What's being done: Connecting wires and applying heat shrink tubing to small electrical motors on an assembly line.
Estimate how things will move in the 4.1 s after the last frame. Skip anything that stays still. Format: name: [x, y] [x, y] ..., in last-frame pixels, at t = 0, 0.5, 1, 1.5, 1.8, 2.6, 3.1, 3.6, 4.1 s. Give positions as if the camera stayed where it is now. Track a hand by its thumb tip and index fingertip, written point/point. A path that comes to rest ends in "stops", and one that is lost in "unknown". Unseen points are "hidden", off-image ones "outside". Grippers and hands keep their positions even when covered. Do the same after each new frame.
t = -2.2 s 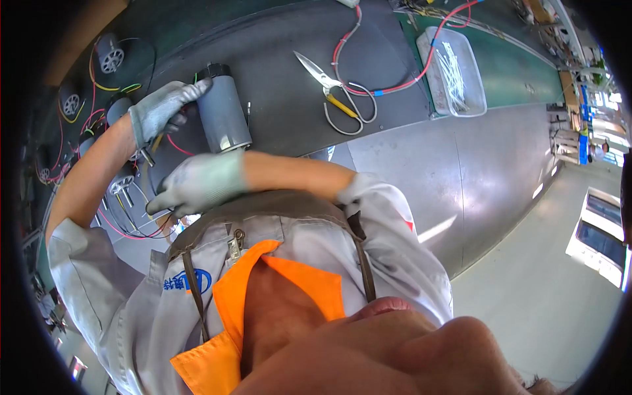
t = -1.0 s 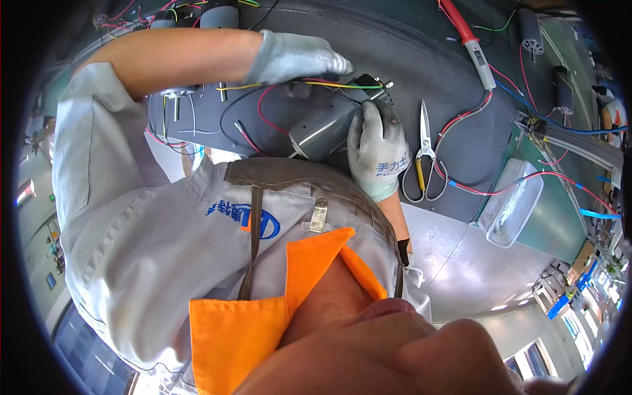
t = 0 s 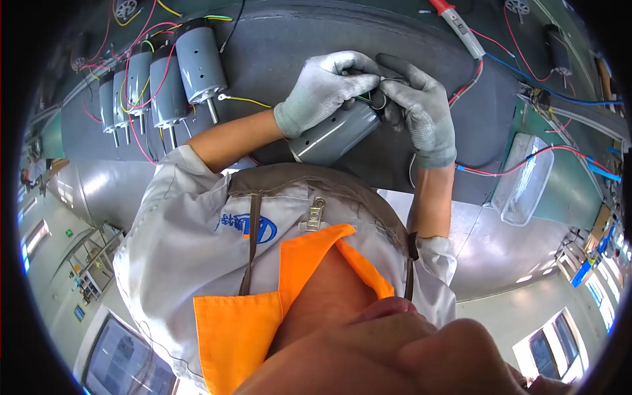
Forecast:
gray cylindrical motor with wires: [338, 131] [346, 130] [344, 136] [328, 133] [335, 123] [332, 123] [332, 123] outside outside
yellow-handled scissors: [414, 170] [414, 170] [414, 170] [414, 170] [414, 170] [415, 135] [421, 144] [415, 148] [415, 148]
white zip tie: [389, 79] [398, 85] [406, 110] [378, 87] [414, 72] [395, 80] [244, 97] [190, 155] [190, 155]
left hand: [373, 79]/[374, 77] [364, 91]/[368, 77] [372, 112]/[378, 102] [350, 116]/[363, 107] [366, 95]/[376, 80] [415, 52]/[424, 56] [284, 105]/[337, 82] outside [245, 63]/[256, 55]
right hand: [391, 82]/[385, 62] [423, 79]/[422, 81] [439, 105]/[429, 98] [391, 33]/[389, 35] [442, 158]/[453, 146] [405, 154]/[428, 120] [413, 161]/[437, 143] outside [527, 101]/[537, 94]

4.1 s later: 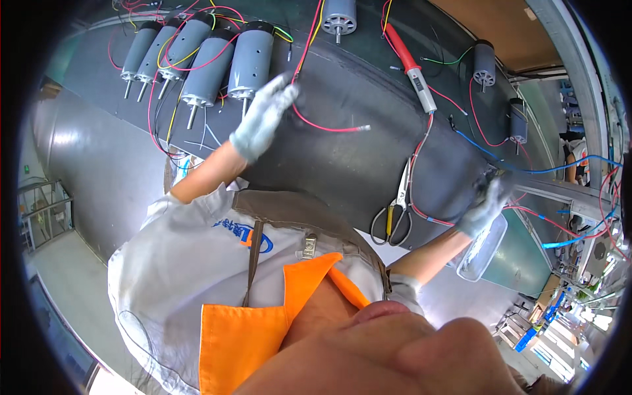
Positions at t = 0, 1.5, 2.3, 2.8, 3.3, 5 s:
gray cylindrical motor with wires: hidden hidden outside outside outside [383, 150]
red and white test probe: [411, 67] [411, 67] [385, 51] [365, 61] [450, 108] [450, 108]
blue test lead with clip: [453, 124] [359, 164] [322, 139] [336, 144] [408, 145] [481, 157]
left hand: [297, 84]/[305, 81] [348, 144]/[359, 144] [304, 112]/[307, 124] [320, 113]/[341, 120] [332, 99]/[319, 118] [390, 124]/[380, 107]
right hand: [494, 175]/[503, 171] [367, 180]/[366, 137] [401, 73]/[407, 57] [398, 91]/[397, 71] [423, 189]/[421, 158] [339, 176]/[328, 172]

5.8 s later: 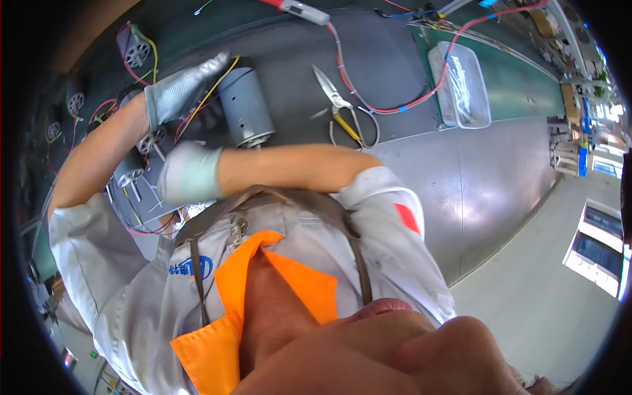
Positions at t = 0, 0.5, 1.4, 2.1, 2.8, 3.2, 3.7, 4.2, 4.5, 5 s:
gray cylindrical motor with wires: [244, 105] [251, 121] [219, 135] [234, 140] [239, 143] [239, 144] [240, 145] [242, 149] [248, 142] [250, 154]
white zip tie: hidden hidden [245, 117] [245, 79] [251, 74] [251, 74] [257, 72] [249, 73] [265, 75] [250, 82]
left hand: [219, 48]/[228, 82] [246, 87]/[243, 84] [233, 101]/[212, 117] [241, 95]/[242, 92] [250, 93]/[253, 89] [251, 94]/[251, 90] [249, 92]/[250, 87] [251, 93]/[254, 81] [245, 99]/[245, 83] [254, 116]/[257, 104]
right hand: [178, 190]/[175, 185] [465, 75]/[468, 74] [281, 121]/[278, 111] [274, 91]/[272, 74] [267, 86]/[263, 70] [275, 79]/[272, 61] [277, 84]/[278, 64] [263, 88]/[262, 79] [297, 75]/[296, 74] [290, 71]/[279, 83]

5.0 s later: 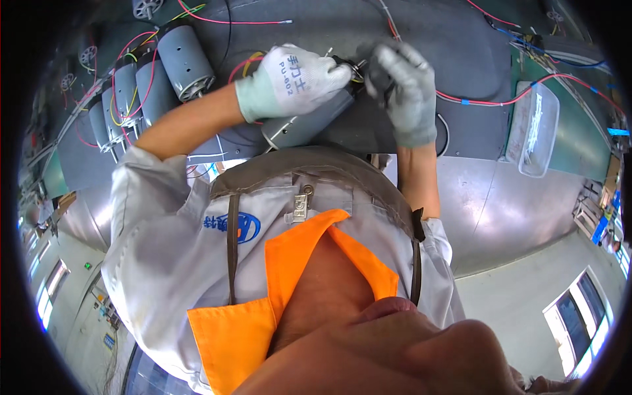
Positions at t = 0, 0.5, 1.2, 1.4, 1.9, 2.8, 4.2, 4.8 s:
gray cylindrical motor with wires: [311, 118] [311, 116] [313, 107] [313, 107] [313, 107] [317, 39] hidden hidden
yellow-handled scissors: [441, 133] [441, 133] [427, 159] [388, 135] [374, 111] [438, 106] stops
blue test lead with clip: [491, 24] [491, 24] [491, 24] [491, 24] [491, 24] [491, 24] [393, 82] [386, 75]
white zip tie: [359, 69] [392, 76] [394, 82] [394, 82] [382, 71] [206, 138] stops
left hand: [331, 86]/[340, 74] [325, 70]/[339, 53] [451, 29]/[454, 23] [419, 69]/[420, 79] [407, 71]/[404, 52] [319, 47]/[296, 12] [353, 46]/[372, 50] [358, 53]/[373, 53]
right hand: [394, 55]/[373, 61] [393, 46]/[401, 39] [410, 171]/[430, 140] [380, 159]/[402, 122] [362, 144]/[399, 104] [319, 43]/[329, 44] [403, 106]/[401, 91] [401, 88]/[397, 74]

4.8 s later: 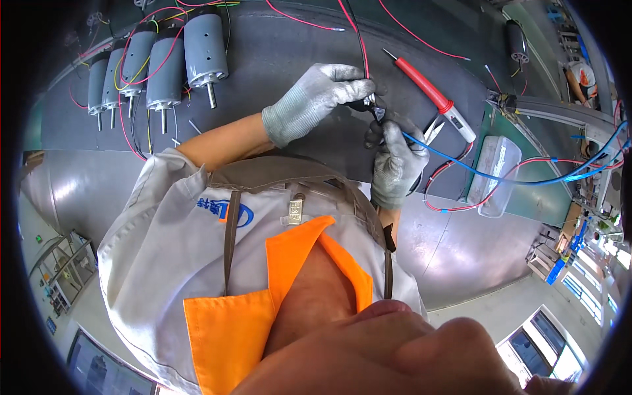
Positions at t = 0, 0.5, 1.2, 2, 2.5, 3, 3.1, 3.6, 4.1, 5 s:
gray cylindrical motor with wires: hidden hidden hidden outside outside [328, 9] [344, 67] [358, 170] [330, 163] [336, 163]
red and white test probe: [437, 99] [437, 99] [378, 6] [463, 77] stops
blue test lead with clip: [378, 113] [368, 104] [366, 102] [444, 71] stops
left hand: [366, 89]/[375, 92] [356, 79]/[373, 88] [349, 76]/[365, 86] [318, 54]/[299, 57] outside [266, 21]/outside [280, 77]/[319, 24] [330, 163]/[370, 142] [339, 161]/[325, 117] [344, 142]/[320, 128]
right hand: [392, 126]/[390, 114] [395, 127]/[405, 105] [403, 24]/[401, 10] [451, 127]/[448, 117] [403, 114]/[404, 104] [464, 171]/[468, 162] [493, 195]/[495, 188] [498, 149]/[497, 144] [498, 146]/[498, 141] [432, 186]/[427, 174]

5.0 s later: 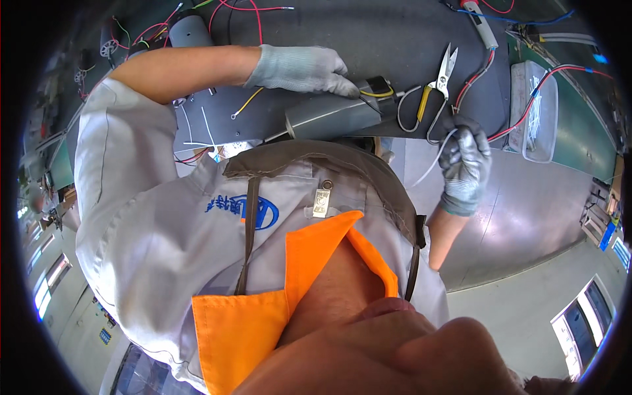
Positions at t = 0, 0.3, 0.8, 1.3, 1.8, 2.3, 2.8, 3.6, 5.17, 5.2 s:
gray cylindrical motor with wires: [336, 113] [300, 91] [287, 89] [297, 98] [302, 98] [307, 94] [312, 97] [319, 98] [324, 114] [324, 117]
white zip tie: [436, 158] [382, 77] [318, 71] [344, 45] [357, 52] [360, 51] [362, 53] [377, 45] [334, 29] [339, 29]
left hand: [352, 94]/[327, 88] [304, 59]/[285, 69] [307, 53]/[285, 72] [328, 53]/[328, 53] [342, 57]/[347, 49] [343, 55]/[347, 52] [350, 59]/[355, 48] [347, 68]/[345, 59] [332, 100]/[334, 92] [332, 100]/[334, 87]
right hand: [464, 129]/[456, 116] [427, 79]/[415, 70] [329, 94]/[325, 75] [356, 51]/[356, 32] [356, 51]/[356, 36] [371, 58]/[380, 34] [358, 58]/[358, 40] [399, 33]/[397, 29] [333, 20]/[321, 23] [346, 23]/[338, 21]

